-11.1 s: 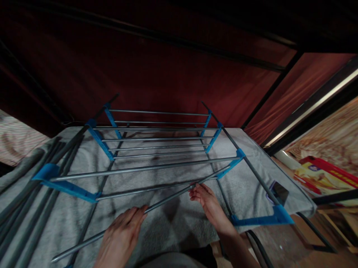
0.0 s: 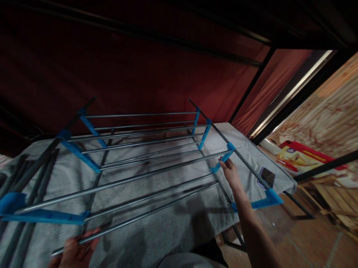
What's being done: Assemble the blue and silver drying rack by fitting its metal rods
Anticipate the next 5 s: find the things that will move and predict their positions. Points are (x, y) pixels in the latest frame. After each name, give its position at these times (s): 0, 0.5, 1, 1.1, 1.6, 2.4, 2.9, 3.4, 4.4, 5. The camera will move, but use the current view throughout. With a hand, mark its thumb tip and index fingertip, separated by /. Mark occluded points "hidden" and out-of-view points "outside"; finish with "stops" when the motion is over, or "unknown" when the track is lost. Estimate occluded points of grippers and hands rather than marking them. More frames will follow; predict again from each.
silver metal rod: hidden hidden (166, 208) (166, 208) (166, 208) (166, 208) (166, 208) (166, 208) (173, 223) (170, 227)
right hand: (221, 161)/(220, 160) (217, 171)/(215, 168) (216, 185)/(216, 175) (216, 188)/(216, 178) (218, 182)/(219, 174) (216, 178)/(215, 175) (216, 178)/(215, 176) (215, 178)/(215, 178) (192, 229)/(186, 219) (186, 217)/(179, 217)

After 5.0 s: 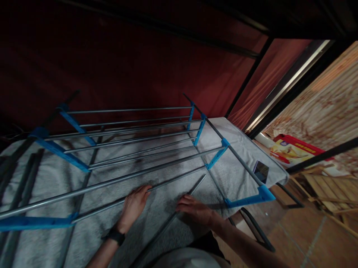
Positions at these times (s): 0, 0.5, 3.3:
blue and silver drying rack: (148, 159) (148, 158) (143, 168)
left hand: (148, 192)/(152, 188) (148, 193)/(152, 189) (82, 230)/(69, 227)
right hand: (183, 212)/(176, 213) (212, 178)/(212, 172) (205, 177)/(206, 172)

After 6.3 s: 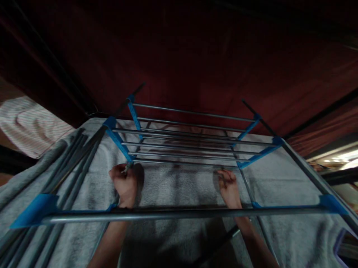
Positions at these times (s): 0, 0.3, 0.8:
left hand: (133, 169)/(130, 165) (175, 168)/(178, 163) (178, 165)/(182, 164)
right hand: (221, 179)/(218, 173) (243, 178)/(246, 173) (240, 171)/(242, 171)

